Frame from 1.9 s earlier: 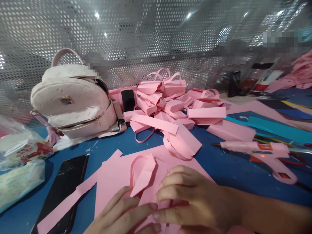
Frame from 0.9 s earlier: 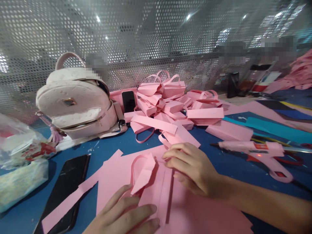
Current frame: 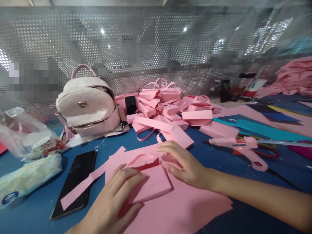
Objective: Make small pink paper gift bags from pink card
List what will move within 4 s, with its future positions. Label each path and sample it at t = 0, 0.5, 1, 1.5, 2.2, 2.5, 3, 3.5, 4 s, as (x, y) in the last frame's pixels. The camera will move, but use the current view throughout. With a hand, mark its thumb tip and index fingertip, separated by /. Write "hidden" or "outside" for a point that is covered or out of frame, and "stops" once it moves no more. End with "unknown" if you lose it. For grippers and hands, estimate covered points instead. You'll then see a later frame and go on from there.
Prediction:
pink paper gift bag: (149, 182) (151, 191) (142, 189) (144, 189) (142, 189) (142, 188) (143, 189) (144, 190) (139, 185)
left hand: (139, 199)/(146, 177) (123, 181)/(133, 160) (149, 207)/(124, 156) (147, 226)/(130, 179) (139, 232)/(134, 176) (140, 232)/(137, 179) outside/(137, 177) (145, 230)/(133, 174) (143, 218)/(124, 159)
right hand: (165, 165)/(157, 155) (158, 184)/(146, 163) (152, 212)/(138, 168) (162, 223)/(140, 167) (165, 232)/(143, 171) outside/(144, 174) outside/(145, 174) outside/(154, 184) (160, 210)/(143, 177)

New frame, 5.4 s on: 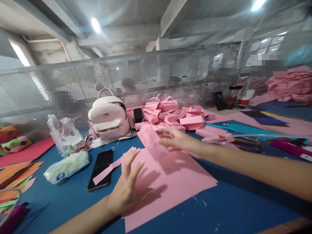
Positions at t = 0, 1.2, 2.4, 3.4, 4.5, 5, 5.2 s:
pink paper gift bag: (154, 143) hidden (156, 100) stops
long pink paper strip: (113, 166) (113, 166) (108, 169) (117, 174) (131, 138) (126, 131) (119, 133)
left hand: (150, 182)/(143, 160) (157, 182)/(161, 180) (156, 189)/(162, 184) stops
right hand: (155, 136)/(153, 129) (153, 107)/(148, 106) (101, 170)/(105, 161) (118, 171)/(118, 170) (126, 132)/(126, 128) (122, 130)/(121, 126) (120, 132)/(120, 128)

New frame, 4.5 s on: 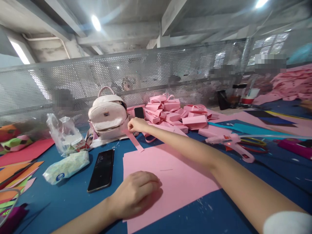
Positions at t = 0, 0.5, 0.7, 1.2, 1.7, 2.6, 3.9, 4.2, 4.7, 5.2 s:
long pink paper strip: (133, 138) (128, 131) (120, 133) (124, 141) stops
pink paper gift bag: (180, 133) (180, 133) (180, 133) (180, 133) (180, 133) (180, 133) (179, 141) (177, 142) (178, 112) (177, 110)
right hand: (127, 131)/(127, 128) (123, 130)/(122, 125) (121, 132)/(121, 127) (154, 168)/(155, 163) (167, 171)/(167, 172) (148, 165)/(146, 154) (179, 148)/(174, 135) (183, 146)/(174, 132) (178, 102)/(174, 101) (170, 111)/(169, 107)

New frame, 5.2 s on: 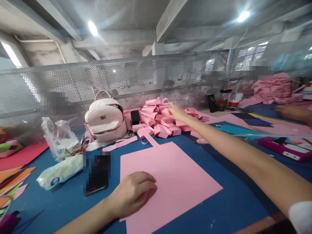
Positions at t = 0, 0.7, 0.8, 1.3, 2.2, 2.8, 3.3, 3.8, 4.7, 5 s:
pink card sheet: (166, 181) (166, 181) (166, 181) (166, 181) (181, 172) (208, 191) (196, 176) (190, 175) (183, 164) (182, 161)
left hand: (152, 190)/(159, 190) (153, 192)/(159, 190) (153, 191)/(159, 190) (154, 191)/(160, 190) (131, 157)/(131, 145) (127, 157)/(126, 154) (131, 148)/(136, 138) (156, 188)/(163, 172) (142, 154)/(147, 152) (139, 148)/(146, 143)
right hand: (164, 114)/(163, 110) (138, 157)/(137, 153) (138, 157)/(137, 154) (141, 158)/(139, 155) (171, 139)/(171, 142) (188, 163)/(185, 170) (183, 147)/(173, 143) (180, 152)/(165, 144) stops

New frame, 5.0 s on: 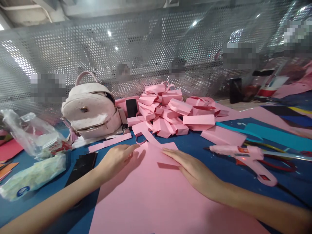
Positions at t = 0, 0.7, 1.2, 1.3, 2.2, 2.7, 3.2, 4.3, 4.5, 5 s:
pink card sheet: (185, 198) (187, 205) (183, 211) (181, 215) (158, 191) (157, 192) (161, 190) (161, 222) (164, 218) (168, 219)
left hand: (129, 152)/(139, 145) (141, 184)/(145, 184) (152, 209)/(146, 214) (148, 204)/(138, 211) (146, 195)/(149, 166) (141, 191)/(146, 164) (140, 189)/(142, 161) (116, 176)/(123, 154) (127, 185)/(142, 169) outside/(160, 202)
right hand: (181, 165)/(163, 152) (181, 166)/(161, 153) (192, 185)/(162, 175) (192, 192)/(161, 182) (174, 204)/(158, 175) (176, 209)/(158, 176) (181, 194)/(162, 169) (172, 168)/(161, 168) (167, 175)/(152, 174) (176, 218)/(158, 186)

